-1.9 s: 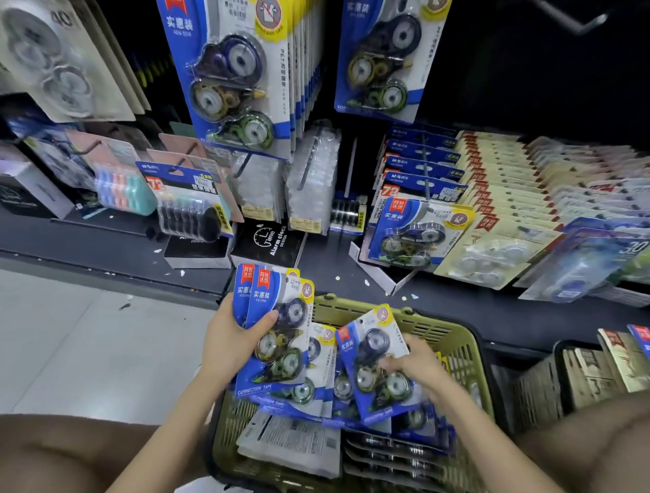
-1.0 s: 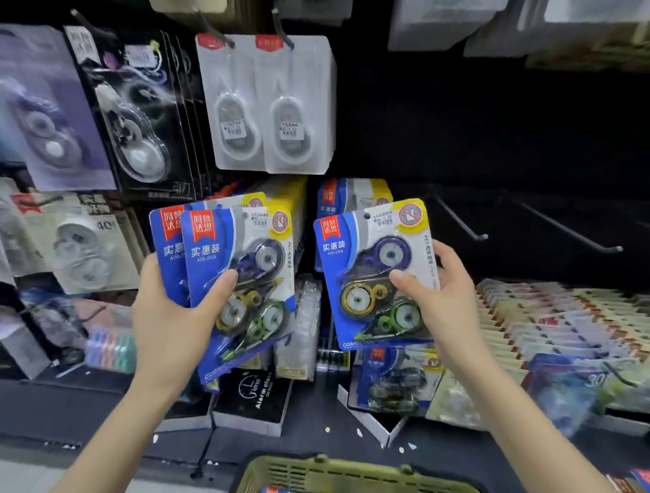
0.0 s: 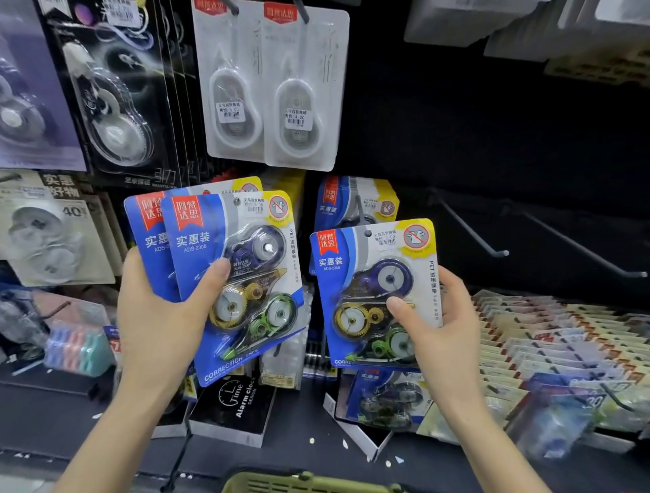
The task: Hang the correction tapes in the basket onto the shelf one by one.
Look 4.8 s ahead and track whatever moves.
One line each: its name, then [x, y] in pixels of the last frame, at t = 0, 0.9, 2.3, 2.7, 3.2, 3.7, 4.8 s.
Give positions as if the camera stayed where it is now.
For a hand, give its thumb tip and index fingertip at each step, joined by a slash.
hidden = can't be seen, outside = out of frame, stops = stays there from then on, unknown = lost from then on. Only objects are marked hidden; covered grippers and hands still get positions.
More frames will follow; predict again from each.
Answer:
blue correction tape pack: [378, 293] [353, 233] [358, 209] hidden hidden hidden hidden
blue correction tape pack: [240, 283] [244, 280] [372, 302] [355, 252] [355, 239] [364, 214] hidden
blue correction tape pack: [160, 244] [171, 238] [239, 305] [242, 294] [242, 302] [379, 324] [359, 244]
left hand: [223, 260]/[186, 245] [232, 257]/[194, 237] [233, 279]/[205, 259] [238, 272]/[212, 255] [241, 279]/[214, 262] [267, 302]/[248, 268] [255, 298]/[255, 257]
right hand: [389, 300]/[417, 264] [377, 239]/[394, 223] [384, 274]/[402, 260] [368, 241]/[383, 238] [376, 251]/[395, 251] [369, 281]/[382, 263] [371, 236]/[401, 219]

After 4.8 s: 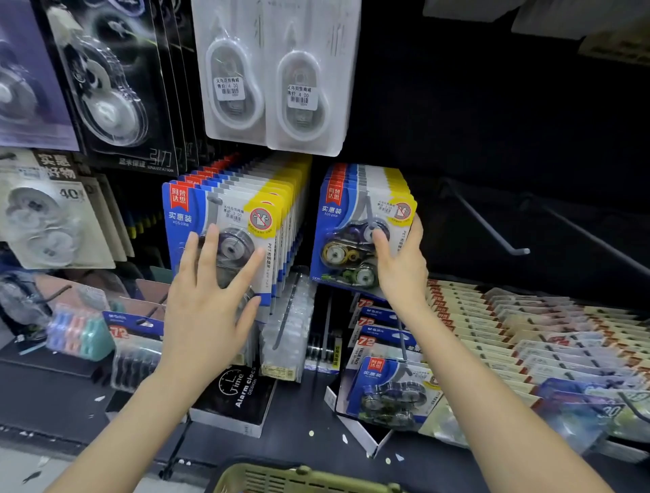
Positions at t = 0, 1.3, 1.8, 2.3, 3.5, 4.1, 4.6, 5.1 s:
blue correction tape pack: [364, 236] [360, 338] [360, 338] [360, 338] [360, 338] [360, 338] [360, 338] hidden
blue correction tape pack: hidden outside outside outside [160, 479] [233, 392] [94, 214] [85, 185]
blue correction tape pack: hidden hidden hidden hidden outside [260, 422] [195, 249] [184, 227]
blue correction tape pack: hidden outside outside outside outside [406, 454] [399, 313] [366, 274]
left hand: [253, 289]/[254, 246] outside outside outside outside [248, 456]/[221, 399] [199, 288]/[127, 259] [192, 250]/[127, 228]
right hand: [378, 228]/[411, 211] outside outside outside outside [419, 442]/[419, 415] [419, 293]/[431, 271] [387, 265]/[393, 248]

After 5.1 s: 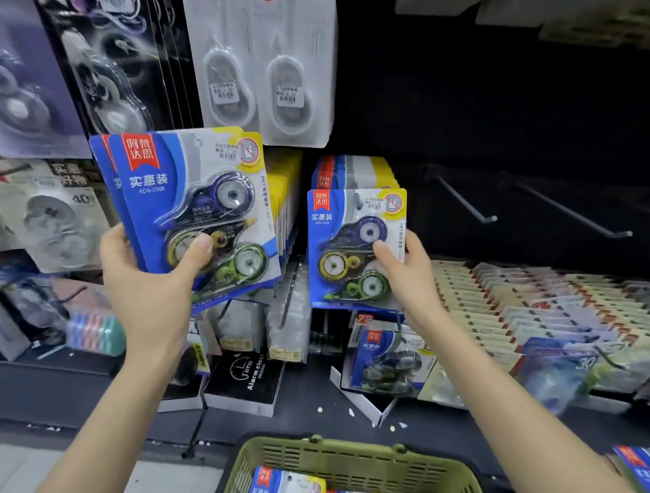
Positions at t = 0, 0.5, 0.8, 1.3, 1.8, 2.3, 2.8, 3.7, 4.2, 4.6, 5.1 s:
blue correction tape pack: [112, 183] [140, 188] [180, 223] [237, 273] [226, 260] [232, 257] [238, 253] [364, 274] [362, 261] [348, 234] [354, 242]
blue correction tape pack: [195, 217] [219, 221] [266, 260] [331, 300] [365, 271] [370, 266] [354, 225] [356, 191] hidden hidden hidden
blue correction tape pack: [357, 249] [352, 223] [361, 206] [361, 206] hidden hidden hidden hidden hidden hidden hidden
left hand: [205, 235]/[149, 218] [231, 236]/[174, 214] [260, 282]/[222, 247] [242, 282]/[210, 262] [206, 272]/[154, 231] [215, 268]/[162, 226] [219, 265]/[168, 222] [250, 262]/[241, 228] [253, 263]/[254, 233] [245, 266]/[253, 231] [234, 315]/[241, 278]
right hand: [376, 242]/[381, 227] [375, 235]/[409, 221] [316, 265]/[329, 257] [347, 302]/[367, 281] [375, 269]/[398, 244] [374, 263]/[401, 238] [365, 234]/[401, 212] [372, 252]/[409, 197] [368, 235]/[409, 192] [362, 228]/[408, 198] [374, 235]/[421, 207]

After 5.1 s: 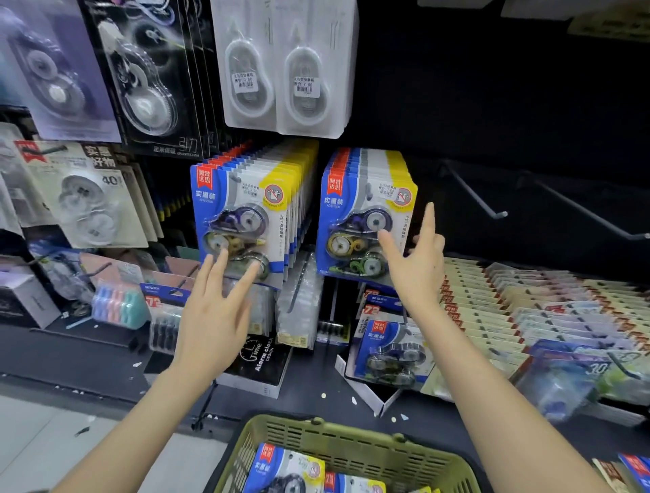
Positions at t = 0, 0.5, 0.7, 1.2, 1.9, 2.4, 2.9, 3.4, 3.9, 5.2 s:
blue correction tape pack: [286, 472] [286, 472] [286, 472] outside outside outside [253, 425] [246, 273] [243, 263] [330, 297]
blue correction tape pack: hidden hidden hidden hidden hidden outside [194, 403] [173, 238] [175, 231] [244, 307]
blue correction tape pack: hidden hidden hidden hidden hidden outside [381, 398] [377, 256] [371, 264] [367, 207]
left hand: [244, 298]/[252, 263] [229, 488]/[217, 459] outside/[210, 467] outside/[213, 459] [280, 483]/[279, 474] [247, 459]/[244, 454] [238, 371]/[231, 367] [224, 236]/[210, 229] [219, 228]/[207, 224] [260, 266]/[256, 258]
right hand: [384, 228]/[432, 203] outside outside outside outside outside [399, 362]/[400, 393] [418, 218]/[404, 251] [411, 230]/[389, 244] [360, 281]/[364, 271]

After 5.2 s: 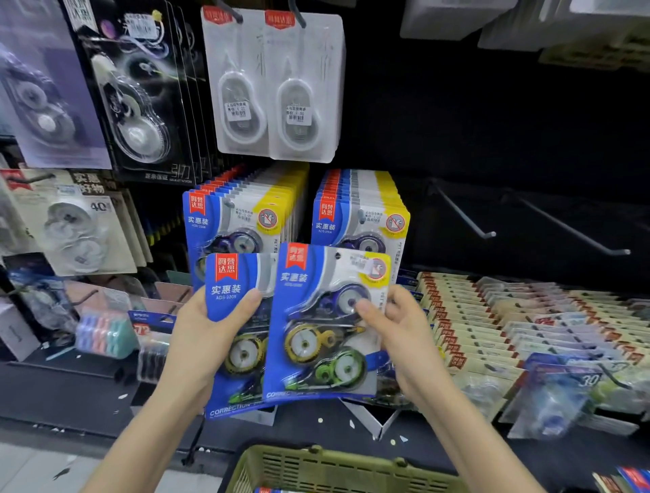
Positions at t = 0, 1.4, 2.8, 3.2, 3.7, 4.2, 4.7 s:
blue correction tape pack: [327, 320] [359, 245] hidden hidden hidden hidden hidden
blue correction tape pack: [240, 333] [264, 322] [360, 264] [357, 274] stops
left hand: [256, 292]/[252, 283] [253, 285]/[245, 277] [261, 275]/[248, 238] [250, 288]/[239, 251] outside/[232, 479] outside outside
right hand: [356, 302]/[360, 292] [352, 273]/[371, 258] [369, 257]/[420, 211] [388, 288]/[436, 249] outside outside outside

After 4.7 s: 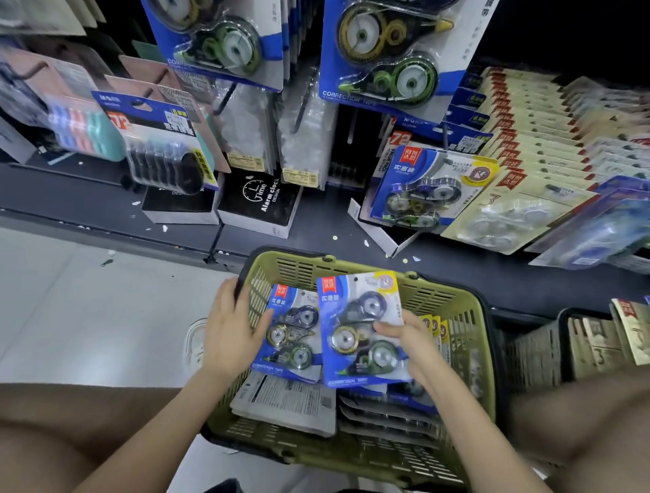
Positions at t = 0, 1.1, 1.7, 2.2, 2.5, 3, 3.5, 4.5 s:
blue correction tape pack: [361, 327] [252, 246] [225, 108] [186, 91] [180, 35] outside outside [209, 58]
blue correction tape pack: hidden [324, 298] [434, 72] [405, 49] [402, 49] [401, 53] [404, 46] [408, 73]
left hand: [270, 308]/[248, 290] [252, 259]/[238, 238] [226, 127]/[180, 63] [191, 100]/[106, 21] [146, 12]/outside outside outside [252, 316]/[229, 286]
right hand: [372, 325]/[376, 311] [339, 300]/[340, 291] outside outside outside outside outside [291, 424]/[301, 383]

